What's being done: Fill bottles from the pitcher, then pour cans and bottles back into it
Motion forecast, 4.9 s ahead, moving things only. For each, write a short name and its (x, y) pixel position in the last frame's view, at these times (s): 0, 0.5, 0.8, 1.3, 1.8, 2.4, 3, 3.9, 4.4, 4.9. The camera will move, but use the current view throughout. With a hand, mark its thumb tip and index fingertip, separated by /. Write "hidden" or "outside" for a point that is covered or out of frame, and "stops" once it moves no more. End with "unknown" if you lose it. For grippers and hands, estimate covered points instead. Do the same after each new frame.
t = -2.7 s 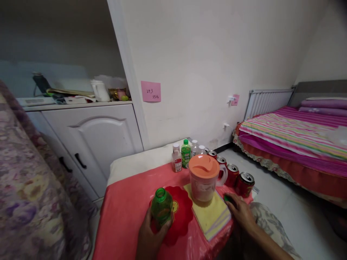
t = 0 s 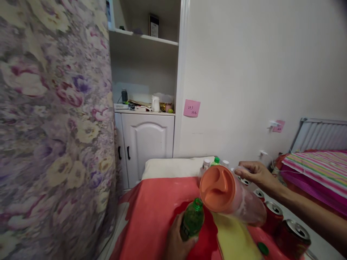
clear pitcher with orange lid: (232, 196) (231, 195) (230, 194) (229, 192) (230, 191) (232, 190) (233, 189) stops
right hand: (234, 170)/(244, 179) (230, 171)/(240, 178) (227, 170)/(239, 176) (222, 170)/(233, 175) (221, 170)/(234, 174) (223, 169)/(235, 173) (223, 168)/(233, 172) (224, 168)/(234, 172) (224, 168)/(236, 171) (224, 168)/(237, 170)

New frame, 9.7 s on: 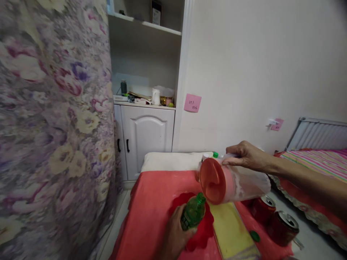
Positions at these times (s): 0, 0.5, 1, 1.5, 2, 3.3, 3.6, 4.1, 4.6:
clear pitcher with orange lid: (233, 181) (232, 185) (231, 187) (243, 186) (239, 190) (235, 197) stops
green plastic bottle: (194, 211) (193, 211) (191, 209) (188, 207) (187, 206) (189, 208) (189, 209) (191, 211) (192, 211)
green bottle cap: (254, 235) (254, 235) (254, 235) (254, 235) (254, 235) (260, 240) (227, 231) (203, 196) (198, 193)
left hand: (193, 230)/(192, 206) (193, 230)/(190, 205) (192, 226)/(188, 203) (193, 219)/(183, 200) (193, 217)/(183, 201) (193, 222)/(186, 204) (193, 224)/(186, 204) (195, 228)/(191, 204) (195, 227)/(192, 206)
right hand: (222, 163)/(235, 164) (224, 164)/(233, 168) (233, 163)/(243, 171) (260, 178)/(265, 190) (257, 188)/(255, 196) (258, 243)/(256, 240) (228, 240)/(222, 226) (203, 204)/(199, 190) (202, 199)/(192, 196)

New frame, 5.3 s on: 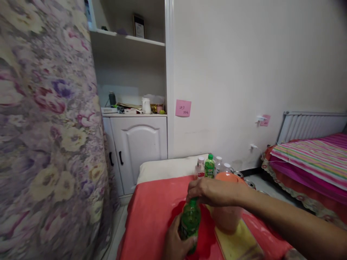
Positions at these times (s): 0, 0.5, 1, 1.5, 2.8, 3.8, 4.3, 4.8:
green plastic bottle: (190, 220) (191, 220) (190, 220) (190, 220) (188, 219) (187, 218) (188, 216) (197, 186)
green bottle cap: (194, 200) (194, 198) (193, 197) (193, 197) (191, 198) (191, 198) (190, 197) (201, 168)
left hand: (197, 236)/(191, 214) (197, 238)/(191, 214) (196, 236)/(191, 214) (196, 237)/(192, 213) (190, 237)/(187, 214) (190, 234)/(185, 213) (191, 232)/(183, 211) (184, 223)/(176, 207)
right hand: (196, 200)/(190, 208) (189, 210)/(194, 197) (194, 207)/(194, 200) (195, 211)/(193, 198) (194, 207)/(187, 201) (193, 210)/(186, 201) (192, 210)/(186, 200) (203, 173)/(197, 169)

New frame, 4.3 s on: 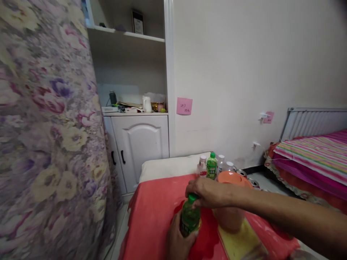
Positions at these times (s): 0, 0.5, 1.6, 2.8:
green plastic bottle: (190, 216) (199, 185) (213, 174) (214, 176)
green bottle cap: (192, 196) (203, 167) (214, 161) (216, 161)
left hand: (194, 232)/(186, 210) (186, 222)/(178, 206) (187, 226)/(184, 213) (186, 223)/(182, 211)
right hand: (195, 210)/(188, 200) (206, 172)/(199, 168) (216, 167)/(211, 164) (217, 166)/(213, 159)

